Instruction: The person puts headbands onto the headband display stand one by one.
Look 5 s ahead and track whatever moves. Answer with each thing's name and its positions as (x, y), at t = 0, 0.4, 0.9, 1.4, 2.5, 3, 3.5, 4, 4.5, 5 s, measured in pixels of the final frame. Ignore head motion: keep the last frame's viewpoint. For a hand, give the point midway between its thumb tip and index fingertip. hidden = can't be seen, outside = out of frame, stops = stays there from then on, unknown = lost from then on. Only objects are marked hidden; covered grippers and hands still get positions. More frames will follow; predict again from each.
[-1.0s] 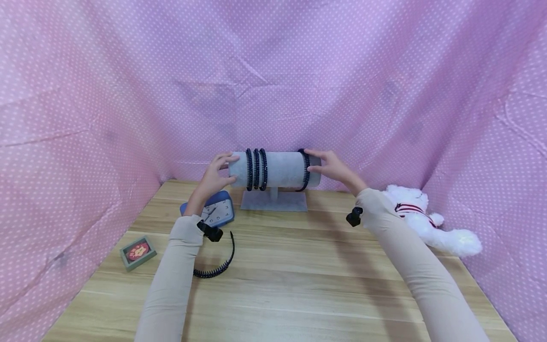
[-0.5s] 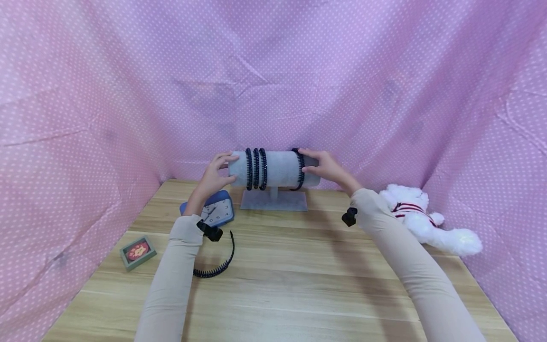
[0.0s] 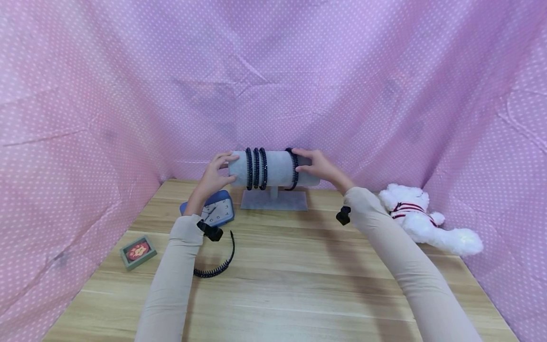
black toothed headband: (295, 168) (289, 168) (282, 169) (278, 169) stops
right hand: (292, 159) (287, 159) (281, 158) (275, 160) (270, 162) (269, 162) (266, 162) (268, 163) (279, 164) (302, 164)

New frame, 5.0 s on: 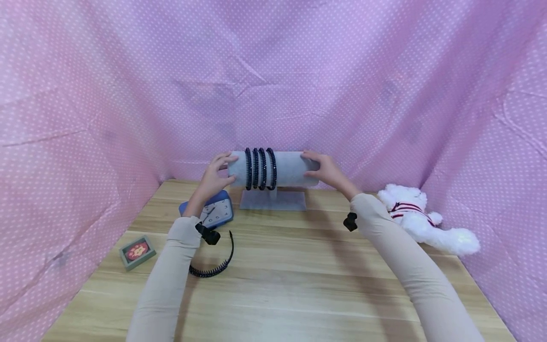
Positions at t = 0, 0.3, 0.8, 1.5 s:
left hand: (233, 167) (232, 168) (222, 184) (218, 237)

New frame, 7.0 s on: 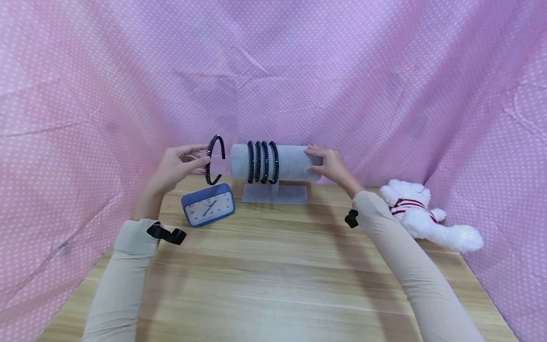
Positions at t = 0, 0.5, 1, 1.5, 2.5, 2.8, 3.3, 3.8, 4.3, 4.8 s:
black toothed headband: (212, 160) (215, 159) (225, 158) (232, 159) (237, 161) stops
left hand: (204, 153) (208, 152) (219, 152) (228, 153) (235, 154) stops

